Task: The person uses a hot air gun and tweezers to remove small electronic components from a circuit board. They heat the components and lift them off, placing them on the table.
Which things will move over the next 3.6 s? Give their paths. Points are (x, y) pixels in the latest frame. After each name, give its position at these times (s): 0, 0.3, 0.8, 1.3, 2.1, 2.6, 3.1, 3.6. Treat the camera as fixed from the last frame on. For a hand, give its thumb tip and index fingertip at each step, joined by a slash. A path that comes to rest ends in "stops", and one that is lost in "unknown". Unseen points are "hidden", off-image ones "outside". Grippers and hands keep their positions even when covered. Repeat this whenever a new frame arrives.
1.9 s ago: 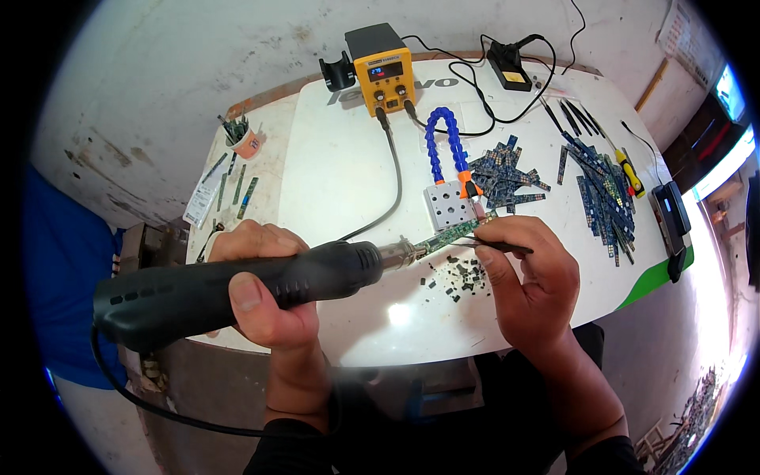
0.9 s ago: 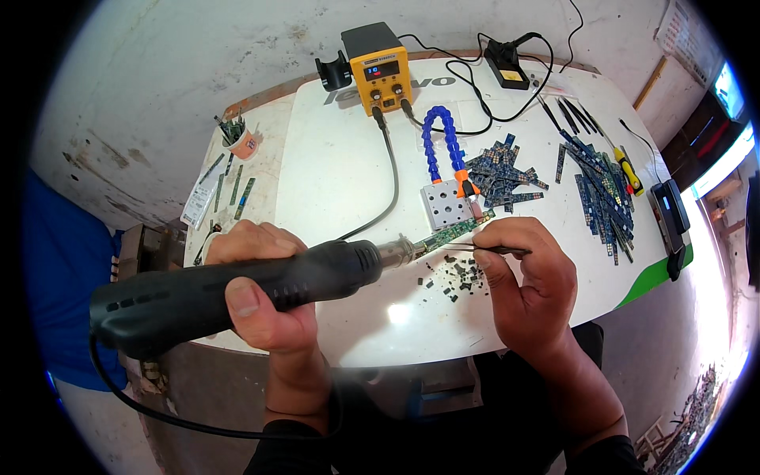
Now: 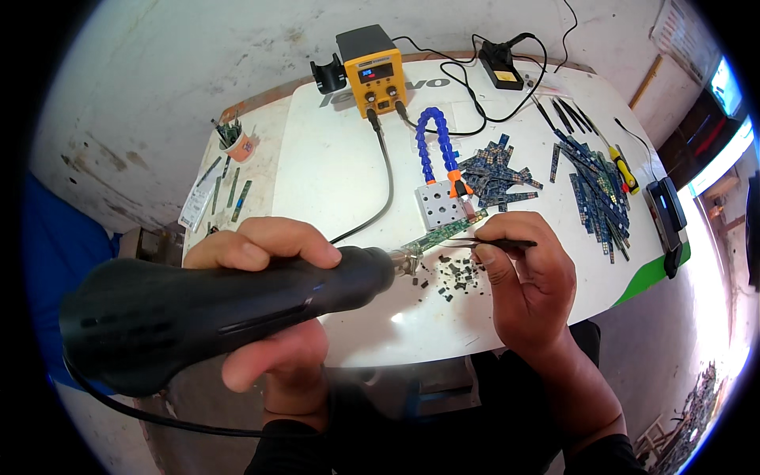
black hot air gun: (237, 305) (239, 303) (232, 298) (233, 293) (231, 299) (236, 291) (239, 291) (233, 281)
black tweezers: (489, 242) (484, 246) (530, 205) (521, 204) (512, 214) (511, 220) stops
left hand: (241, 421)/(252, 239) (236, 412)/(243, 235) (227, 384)/(253, 222) (227, 380)/(253, 223) (239, 390)/(266, 225) (245, 382)/(268, 217) (245, 377)/(267, 218) (236, 357)/(261, 213)
right hand: (484, 250)/(485, 240) (482, 252)/(480, 240) (536, 205)/(539, 188) (530, 200)/(525, 187) (513, 216)/(512, 202) (508, 222)/(508, 207) stops

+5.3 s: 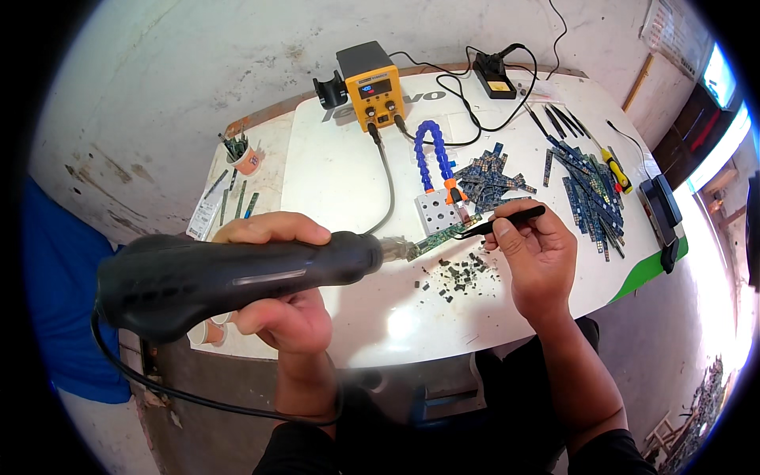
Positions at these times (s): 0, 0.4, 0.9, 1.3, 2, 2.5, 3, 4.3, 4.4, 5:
black tweezers: (499, 223) (497, 225) (497, 225) (497, 225) (497, 225) (496, 225) (468, 247) (458, 253) stops
left hand: (242, 331)/(261, 214) (250, 330)/(276, 218) (246, 323)/(270, 215) (240, 321)/(266, 215) (244, 328)/(277, 217) (238, 320)/(270, 217) (243, 323)/(277, 217) (243, 320)/(277, 218) (241, 321)/(278, 218) (241, 317)/(272, 217)
right hand: (498, 225)/(497, 212) (496, 229)/(495, 216) (496, 229)/(495, 216) (495, 229)/(494, 216) (495, 229)/(494, 217) (496, 229)/(493, 215) (468, 253)/(470, 239) (461, 257)/(460, 249) stops

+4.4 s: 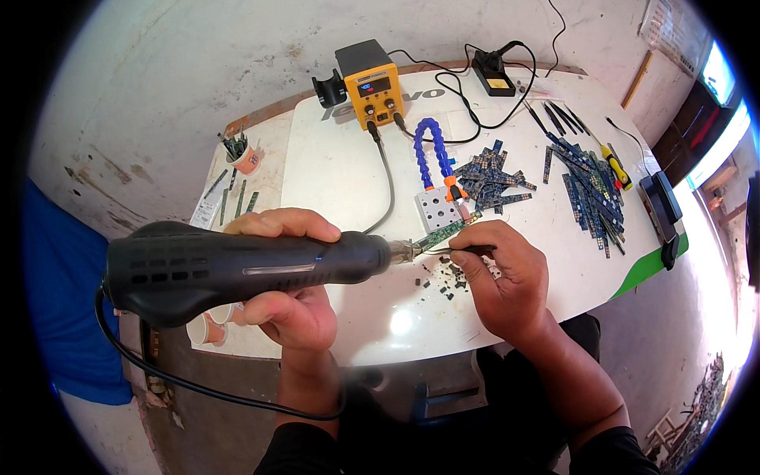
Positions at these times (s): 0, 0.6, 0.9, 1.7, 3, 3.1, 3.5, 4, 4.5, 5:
left hand: (241, 318)/(277, 216) (240, 315)/(271, 215) stops

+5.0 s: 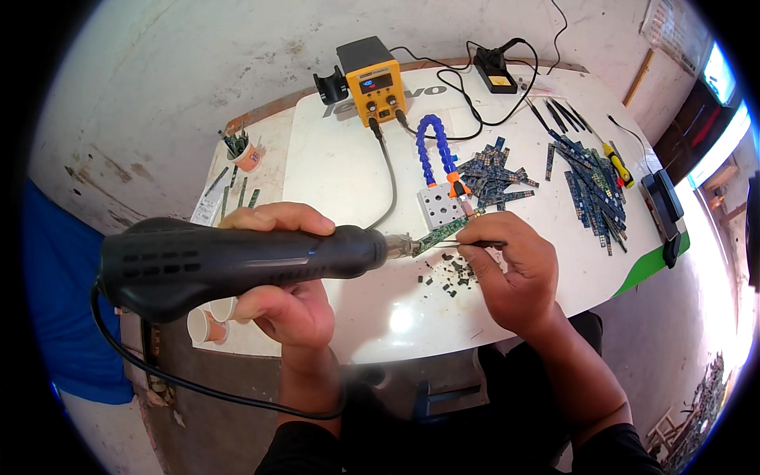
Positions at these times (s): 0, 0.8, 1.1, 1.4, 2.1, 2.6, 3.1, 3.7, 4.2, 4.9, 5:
black hot air gun: (253, 259) (245, 253) (248, 250) (247, 251) (245, 251) (250, 251) (242, 253) stops
black tweezers: (465, 245) (450, 247) (449, 248) (447, 251) (453, 263) (469, 254) (450, 259) (446, 261) (448, 263) (451, 265) (456, 263)
left hand: (236, 313)/(268, 209) (232, 308)/(260, 204) (241, 310)/(261, 201) (239, 311)/(261, 203) (235, 310)/(262, 202) (238, 306)/(263, 203) (233, 306)/(263, 205) (229, 309)/(261, 204) (237, 309)/(264, 205) (220, 303)/(258, 205) (220, 303)/(258, 205)
right hand: (467, 249)/(468, 239) (454, 251)/(451, 241) (452, 253)/(448, 243) (452, 256)/(447, 245) (459, 270)/(456, 260) (471, 257)/(470, 245) (453, 265)/(452, 255) (452, 265)/(449, 256) unknown

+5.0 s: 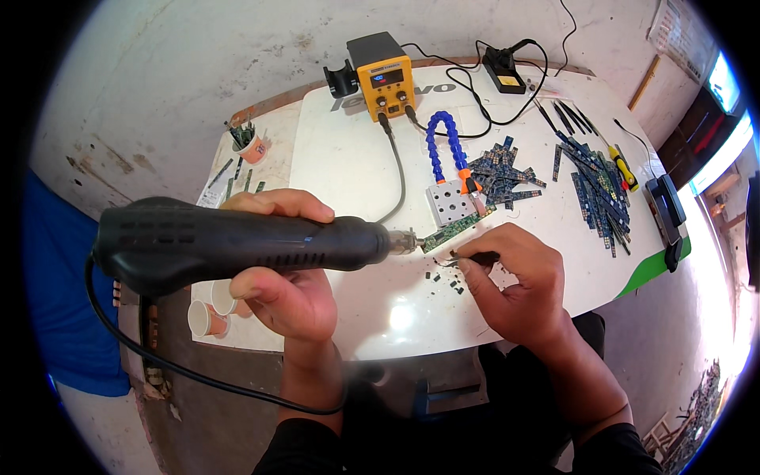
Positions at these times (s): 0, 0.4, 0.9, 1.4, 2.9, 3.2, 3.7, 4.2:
black tweezers: (468, 259) (463, 251) (460, 251) (460, 251) (467, 246) (475, 246) (479, 246) (464, 247)
right hand: (471, 265)/(471, 255) (469, 256)/(466, 247) (465, 254)/(462, 246) (465, 253)/(464, 247) (468, 249)/(468, 240) (473, 250)/(473, 240) (476, 251)/(478, 241) (466, 252)/(465, 244)

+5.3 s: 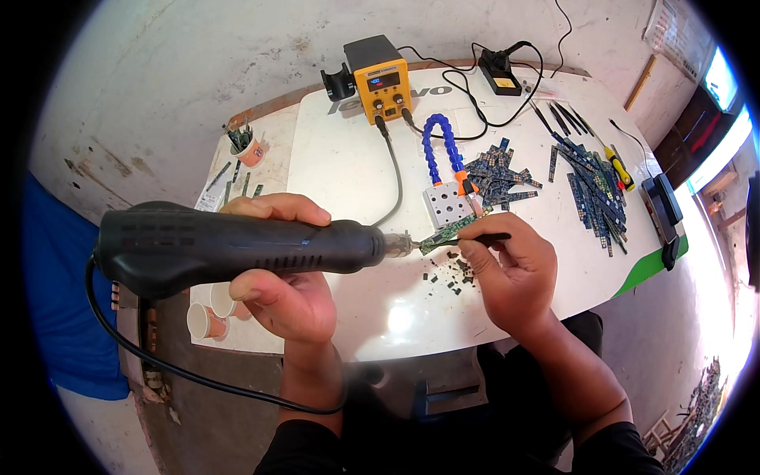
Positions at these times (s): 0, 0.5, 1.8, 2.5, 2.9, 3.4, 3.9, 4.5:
black hot air gun: (249, 243) (255, 245) (274, 242) (275, 241) (275, 240) (280, 239) (277, 238) (276, 232)
black tweezers: (470, 240) (462, 261) (480, 244) (476, 246) (476, 246) (476, 246) (475, 256) (468, 259)
left hand: (232, 296)/(269, 198) (240, 297)/(273, 195) (271, 303)/(292, 192) (270, 301)/(293, 190) (270, 294)/(295, 194) (280, 291)/(302, 193) (277, 289)/(297, 187) (274, 283)/(299, 187)
right hand: (468, 246)/(466, 235) (464, 269)/(464, 263) (480, 247)/(482, 236) (480, 249)/(478, 240) (480, 249)/(479, 239) (479, 248)/(477, 239) (476, 260)/(475, 252) (472, 264)/(470, 257)

